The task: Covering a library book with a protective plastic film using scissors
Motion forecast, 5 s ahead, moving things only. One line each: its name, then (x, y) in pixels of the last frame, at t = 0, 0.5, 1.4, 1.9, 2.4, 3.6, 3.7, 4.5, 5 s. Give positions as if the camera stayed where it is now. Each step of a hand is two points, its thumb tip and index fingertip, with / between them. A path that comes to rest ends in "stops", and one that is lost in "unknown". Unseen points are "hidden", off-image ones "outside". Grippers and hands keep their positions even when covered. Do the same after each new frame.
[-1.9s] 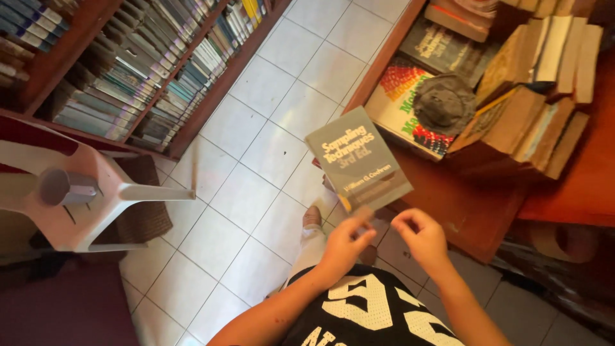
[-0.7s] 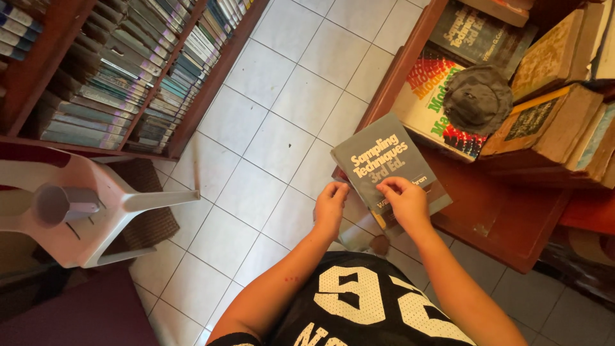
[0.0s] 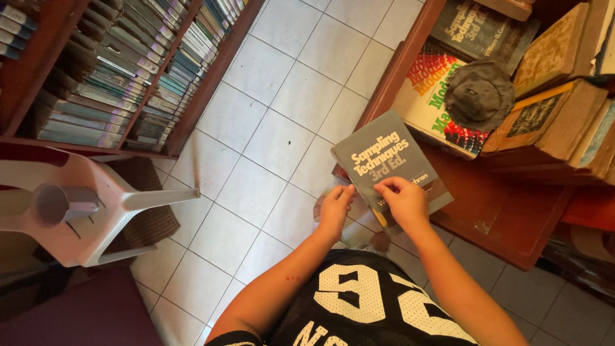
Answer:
left hand: (352, 186)/(356, 194) (359, 188)/(357, 190) (357, 187)/(356, 189) (357, 188)/(356, 189) (357, 187)/(356, 190) (373, 182)/(353, 180) (370, 182)/(353, 181) (359, 180)/(352, 182) (354, 184)/(350, 179)
right hand: (377, 188)/(379, 188) (374, 188)/(377, 187) (373, 187)/(376, 187) (371, 188)/(391, 174) (382, 190)/(393, 176) (390, 183)/(390, 174) (391, 182)/(391, 174) (378, 191)/(390, 178) (383, 186)/(391, 175)

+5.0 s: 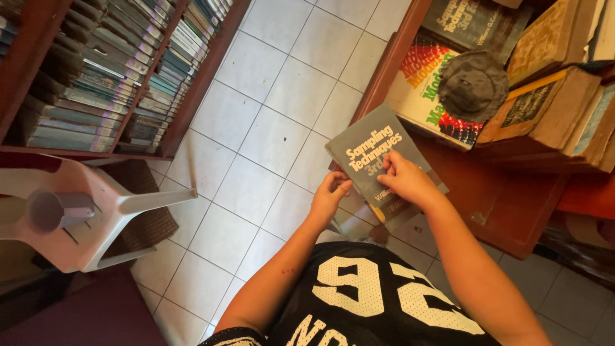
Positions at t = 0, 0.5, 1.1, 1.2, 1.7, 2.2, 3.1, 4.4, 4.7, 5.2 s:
piece of clear tape: hidden hidden hidden hidden hidden hidden outside outside outside (519, 278)
left hand: (350, 181)/(346, 176) (355, 184)/(345, 177) (357, 184)/(349, 181) (356, 184)/(349, 181) (349, 183)/(345, 181) (427, 222)/(424, 223) outside outside outside (517, 285)/(519, 279)
right hand: (379, 182)/(386, 171) (375, 179)/(386, 172) (373, 191)/(383, 174) (377, 193)/(384, 175) (382, 180)/(385, 171) outside outside outside outside unknown

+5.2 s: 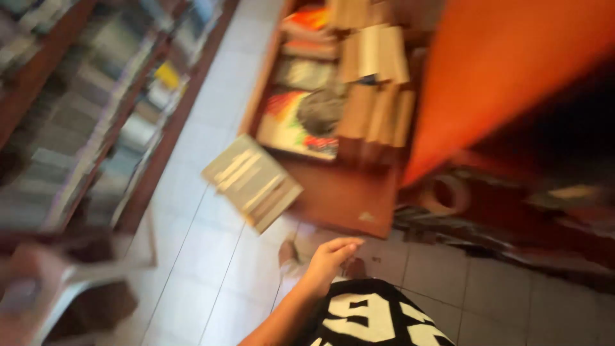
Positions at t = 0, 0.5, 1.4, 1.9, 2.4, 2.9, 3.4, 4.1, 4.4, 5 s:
piece of clear tape: (359, 241) (303, 227) (270, 194) (257, 194) (258, 196) (254, 196) hidden hidden hidden hidden
left hand: (356, 248)/(363, 244) (297, 236)/(304, 228) (223, 199)/(213, 196) (240, 190)/(244, 200) (259, 193)/(253, 201) (249, 190)/(245, 199) (257, 192)/(252, 202) (260, 196)/(247, 201) (253, 194)/(241, 200) (250, 200)/(243, 207)

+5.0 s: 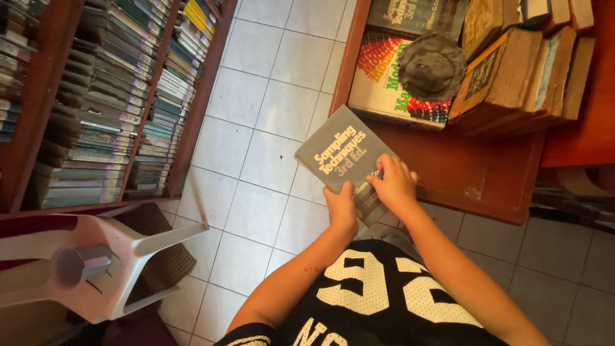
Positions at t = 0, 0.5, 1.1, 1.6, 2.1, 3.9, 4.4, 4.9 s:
piece of clear tape: hidden hidden hidden hidden hidden outside (576, 271) (487, 243)
left hand: (352, 179)/(338, 186) (332, 186)/(323, 188) (533, 220)/(543, 215) outside outside outside (571, 275)/(573, 271) (482, 251)/(489, 243)
right hand: (367, 179)/(380, 171) (392, 171)/(393, 171) outside outside outside outside unknown

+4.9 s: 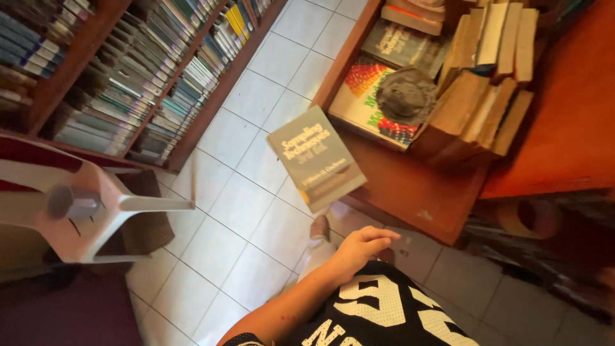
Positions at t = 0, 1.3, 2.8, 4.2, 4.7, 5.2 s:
piece of clear tape: (396, 236) (330, 173) (334, 174) (330, 174) hidden hidden
left hand: (390, 241)/(399, 238) (315, 195)/(319, 173) (313, 194)/(321, 174) (309, 192)/(321, 171) (307, 192)/(311, 184) (378, 215)/(383, 212)
right hand: (546, 262)/(535, 246) (337, 174)/(340, 173) (341, 176)/(361, 164) (328, 175)/(351, 160) (363, 182)/(373, 161) unknown

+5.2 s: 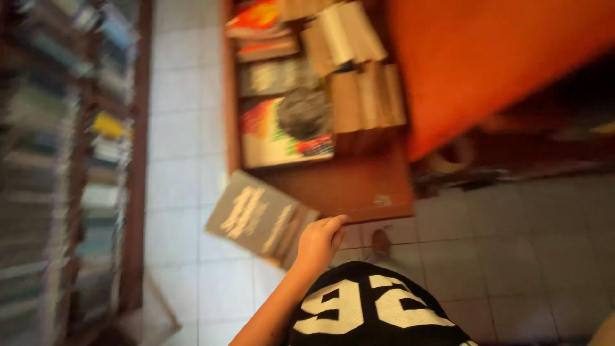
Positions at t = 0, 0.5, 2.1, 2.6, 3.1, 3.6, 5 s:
piece of clear tape: hidden hidden (570, 160) (569, 159) (518, 214) (432, 207) (311, 212)
left hand: (345, 231)/(348, 225) (518, 170)/(501, 144) (577, 164)/(574, 169) (579, 162)/(574, 164) (518, 220)/(517, 214) (429, 218)/(428, 205) (312, 222)/(309, 215)

